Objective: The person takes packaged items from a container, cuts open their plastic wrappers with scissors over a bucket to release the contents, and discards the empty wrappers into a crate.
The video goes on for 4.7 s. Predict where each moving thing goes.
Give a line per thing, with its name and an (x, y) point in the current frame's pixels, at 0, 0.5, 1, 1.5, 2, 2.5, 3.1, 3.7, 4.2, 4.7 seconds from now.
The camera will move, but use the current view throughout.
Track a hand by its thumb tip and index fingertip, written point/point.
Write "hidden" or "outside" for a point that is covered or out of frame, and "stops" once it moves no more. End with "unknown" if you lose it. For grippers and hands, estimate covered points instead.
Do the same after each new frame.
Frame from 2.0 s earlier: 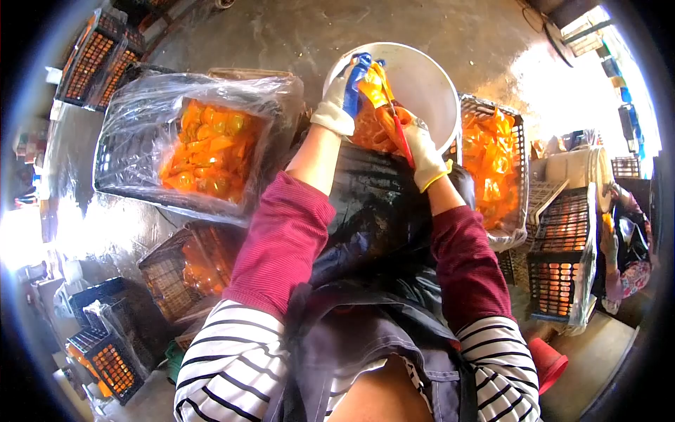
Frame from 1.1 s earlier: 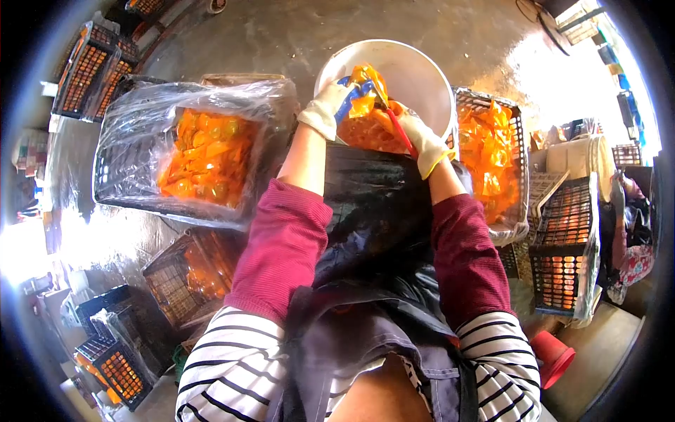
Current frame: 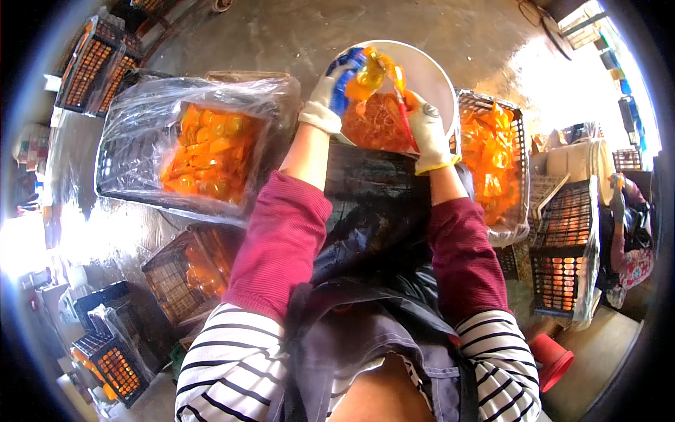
red-handled scissors: (402, 108) (422, 101) (418, 105) (407, 118) (391, 114) (397, 108) (400, 112) (409, 119) (424, 126) (464, 122)
orange plastic packet: (371, 74) (380, 66) (389, 71) (351, 63) (366, 68) (372, 70) (374, 78) (382, 71) (412, 64) hidden
left hand: (359, 66)/(361, 54) (358, 57)/(376, 53) (375, 67)/(383, 66) (335, 52)/(346, 49) (357, 56)/(362, 52) (377, 72)/(372, 62) (368, 66)/(371, 70) (375, 75)/(365, 53) (221, 141)/(226, 131) (221, 138)/(207, 128)
right hand: (396, 103)/(397, 97) (409, 116)/(398, 98) (401, 96)/(386, 95) (393, 118)/(392, 115) (375, 113)/(374, 107) (386, 108)/(389, 106) (387, 112)/(382, 108) (389, 100)/(378, 106) (414, 88)/(396, 88) (494, 114)/(462, 92)

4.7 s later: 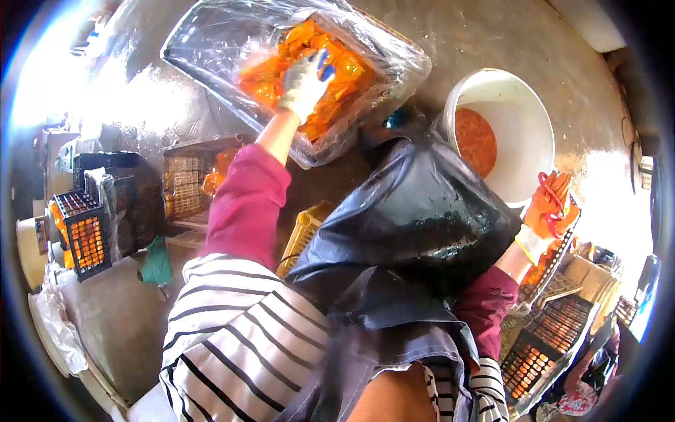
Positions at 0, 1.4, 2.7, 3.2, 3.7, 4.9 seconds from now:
red-handled scissors: (553, 203) (523, 163) (517, 163) (515, 162) (519, 164) (543, 169)
orange plastic packet: hidden (478, 71) (508, 119) (508, 119) (513, 119) hidden
left hand: (333, 70)/(323, 51) (474, 54)/(479, 51) (498, 118)/(496, 107) (501, 101)/(498, 96) (513, 128)/(507, 111) (345, 79)/(340, 80)
right hand: (576, 213)/(566, 179) (523, 157)/(518, 148) (512, 157)/(508, 150) (506, 156)/(502, 155) (527, 159)/(526, 153) (568, 160)/(549, 142)

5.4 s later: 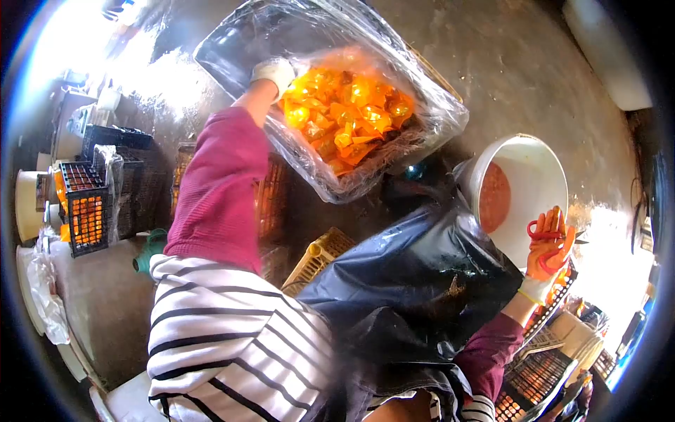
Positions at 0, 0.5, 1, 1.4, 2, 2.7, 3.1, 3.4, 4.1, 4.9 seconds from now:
red-handled scissors: (552, 238) (552, 237) (548, 233) (549, 230) (548, 214) (541, 235) (546, 245) (548, 238) (543, 233) (537, 235)
clear plastic liner bag: (332, 90) (326, 92) (334, 87) (336, 85) (348, 88) (331, 95) (332, 104) (332, 104) (363, 76) (397, 106)
black plastic crate of orange packets: (334, 98) (334, 98) (334, 98) (334, 98) (334, 98) (334, 98) (334, 98) (334, 98) (375, 86) (410, 120)
left hand: (302, 71)/(287, 73) (274, 66)/(282, 54) (267, 43)/(240, 19) (340, 78)/(342, 57) outside (267, 101)/(264, 77) (190, 124)/(175, 123) (228, 151)/(233, 145) (343, 113)/(337, 106) (387, 155)/(376, 118)
right hand: (572, 230)/(560, 211) (565, 234)/(563, 214) (559, 219)/(548, 205) (554, 215)/(544, 205) (546, 209)/(541, 197) (549, 225)/(535, 211) (557, 242)/(544, 223) (559, 235)/(546, 216) (547, 233)/(542, 217) (540, 232)/(538, 220)

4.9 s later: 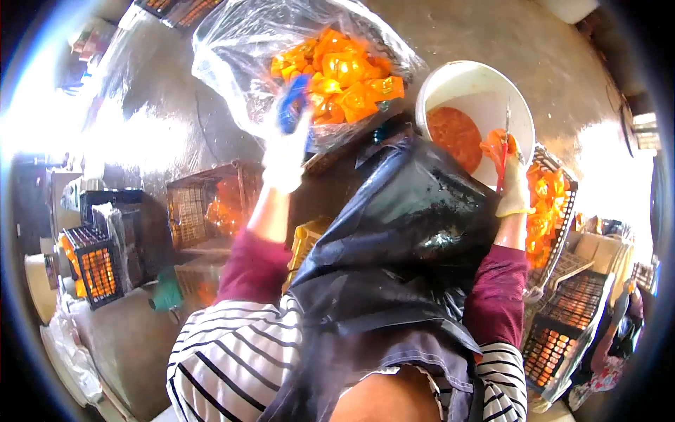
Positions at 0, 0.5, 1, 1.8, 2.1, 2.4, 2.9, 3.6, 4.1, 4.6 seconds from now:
red-handled scissors: (505, 146) (505, 146) (500, 148) (494, 156) (488, 155) (495, 150) (490, 143) stops
orange plastic packet: hidden hidden hidden (467, 93) (473, 99) (489, 89) (489, 89) (489, 93) (491, 103) (487, 97)
left hand: (313, 109)/(296, 86) (398, 95)/(389, 74) (364, 55)/(377, 51) (468, 74)/(471, 78) (472, 77)/(477, 78) (479, 108)/(475, 98) (473, 99)/(468, 97) (464, 95)/(465, 92) (467, 99)/(468, 96) (477, 102)/(467, 94)
right hand: (506, 140)/(500, 132) (499, 142)/(497, 136) (502, 141)/(494, 136) (480, 149)/(479, 143) (477, 148)/(475, 148) (484, 135)/(481, 136) (479, 133)/(478, 131) (480, 135)/(481, 128) (478, 138)/(479, 137) (480, 137)/(478, 133)

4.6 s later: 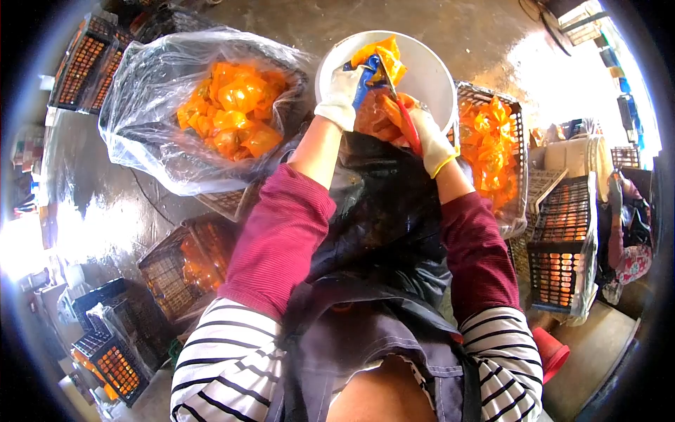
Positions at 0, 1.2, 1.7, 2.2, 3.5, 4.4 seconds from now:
red-handled scissors: (401, 105) (461, 111) (412, 118) (397, 116) (398, 110) (460, 113)
orange plastic packet: hidden (243, 123) (301, 55) (357, 67) (376, 67) (498, 111)
left hand: (372, 72)/(361, 68) (249, 125)/(251, 120) (295, 50)/(304, 44) (345, 56)/(355, 53) (369, 73)/(366, 70) (226, 105)/(214, 97)
right hand: (386, 104)/(384, 102) (482, 95)/(455, 83) (391, 108)/(387, 102) (384, 114)/(380, 112) (384, 106)/(381, 107) (485, 96)/(459, 83)

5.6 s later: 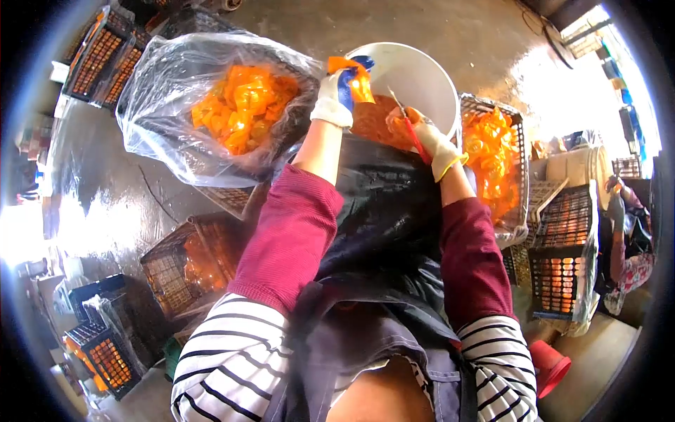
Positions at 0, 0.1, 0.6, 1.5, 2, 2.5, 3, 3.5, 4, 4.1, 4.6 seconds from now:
red-handled scissors: (408, 123) (404, 122) (407, 114) (402, 117) (407, 110) (411, 115) (449, 113) (451, 107) (417, 124) (409, 129) (395, 115)
orange plastic packet: (354, 78) (367, 79) (382, 70) (385, 81) (394, 74) (391, 78) (485, 96) hidden hidden hidden hidden
orange plastic packet: hidden hidden hidden hidden hidden hidden hidden hidden (275, 58) (310, 49) (371, 64)
left hand: (351, 65)/(361, 62) (363, 64)/(371, 63) (377, 87)/(375, 82) (362, 78)/(358, 71) (381, 72)/(380, 71) (384, 89)/(375, 74) (257, 88)/(245, 86) (262, 90)/(250, 91) (263, 55)/(272, 47) (300, 47)/(307, 39) (360, 58)/(365, 56)
right hand: (394, 119)/(392, 117) (391, 119)/(389, 117) (398, 111)/(399, 106) (391, 116)/(391, 113) (396, 109)/(390, 107) (407, 108)/(410, 102) (475, 96)/(451, 90) (467, 89)/(445, 82) (410, 98)/(396, 97) (391, 109)/(384, 104) (382, 111)/(381, 108)

